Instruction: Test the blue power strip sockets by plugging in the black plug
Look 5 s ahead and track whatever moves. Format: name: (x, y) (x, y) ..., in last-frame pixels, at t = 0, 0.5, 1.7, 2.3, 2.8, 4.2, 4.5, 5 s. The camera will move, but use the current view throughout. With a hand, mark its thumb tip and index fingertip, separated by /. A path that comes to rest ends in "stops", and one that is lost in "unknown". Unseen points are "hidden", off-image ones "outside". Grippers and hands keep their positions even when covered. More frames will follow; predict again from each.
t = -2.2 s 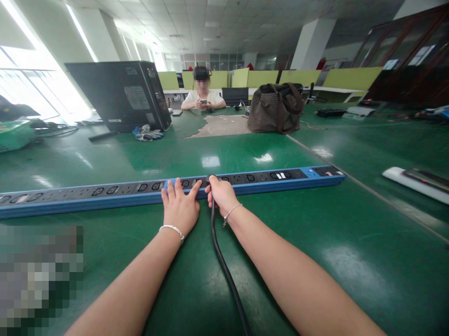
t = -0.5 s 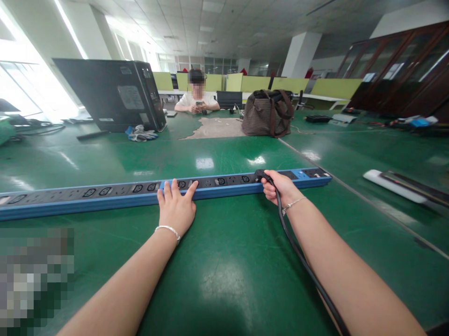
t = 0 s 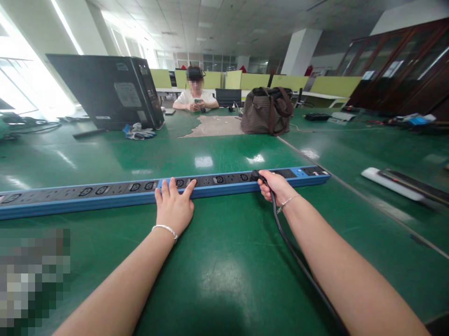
black plug with cable: (257, 175) (257, 176) (299, 169) (295, 171) (291, 173) (327, 149) (316, 167) (305, 170)
right hand: (260, 173)/(260, 182) (261, 173)/(260, 183) (303, 168)/(304, 176) (299, 170)/(302, 177) (295, 170)/(299, 177) (332, 153)/(320, 164) (323, 166)/(320, 174) (309, 168)/(309, 175)

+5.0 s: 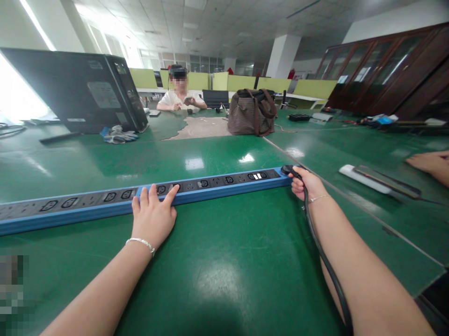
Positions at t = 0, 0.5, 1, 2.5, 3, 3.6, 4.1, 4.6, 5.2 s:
black plug with cable: (288, 170) (287, 171) (286, 171) (284, 166) (278, 169) stops
right hand: (292, 167)/(292, 175) (291, 168)/(290, 176) (290, 168)/(289, 175) (290, 163)/(287, 172) (283, 168)/(280, 173) (281, 170)/(279, 177) (280, 171)/(278, 177) (280, 170)/(276, 177) (284, 165)/(283, 174)

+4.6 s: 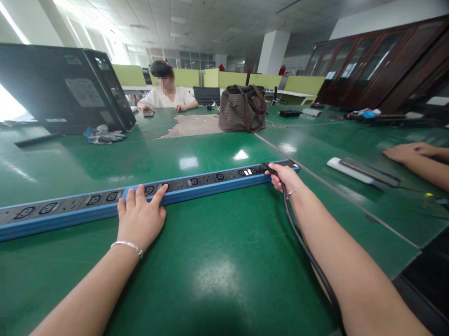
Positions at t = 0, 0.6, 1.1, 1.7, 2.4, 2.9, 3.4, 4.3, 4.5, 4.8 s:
black plug with cable: (265, 168) (266, 167) (242, 167) (234, 171) (231, 174) (231, 173) (233, 174) (202, 177) (186, 180) (180, 180)
right hand: (270, 165)/(266, 172) (273, 160)/(272, 168) (248, 165)/(244, 173) (240, 168)/(236, 176) (236, 170)/(233, 179) (235, 171)/(234, 180) (236, 171)/(234, 180) (210, 175)/(204, 185) (193, 177)/(185, 186) (184, 176)/(177, 185)

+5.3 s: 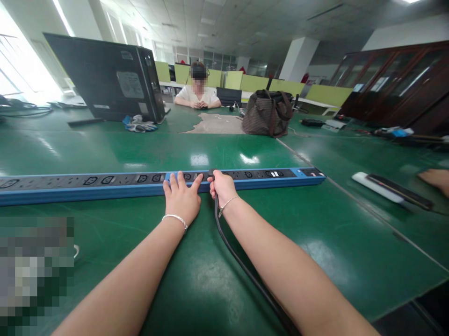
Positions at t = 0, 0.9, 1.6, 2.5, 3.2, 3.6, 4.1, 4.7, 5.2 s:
black plug with cable: (213, 175) (213, 177) (214, 177) (215, 175) (215, 174) (210, 148) (163, 170) (173, 176) (174, 177)
left hand: (195, 193)/(200, 175) (210, 185)/(209, 192) (217, 174)/(223, 185) (215, 173)/(221, 183) (215, 173)/(220, 182) (204, 144)/(210, 157) (159, 165)/(159, 178) (173, 170)/(170, 186) (174, 173)/(172, 189)
right hand: (214, 172)/(208, 178) (214, 174)/(211, 189) (229, 178)/(224, 176) (230, 188)/(220, 176) stops

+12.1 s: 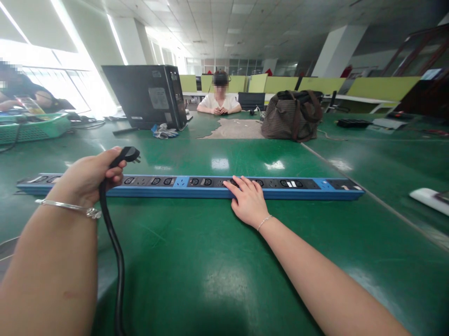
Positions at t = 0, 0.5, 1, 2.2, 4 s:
black plug with cable: (129, 155) (173, 166) (179, 176) (181, 180) (170, 175)
left hand: (127, 150)/(128, 162) (170, 162)/(171, 173) (175, 174)/(177, 181) (180, 179)/(180, 186) unknown

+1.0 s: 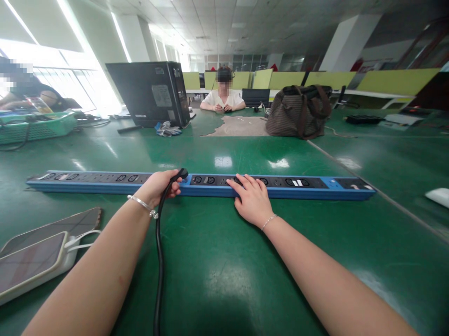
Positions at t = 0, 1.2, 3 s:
black plug with cable: (182, 174) (184, 178) (173, 173)
right hand: (238, 196)/(228, 182) (239, 197)/(228, 182) (159, 181)/(159, 193)

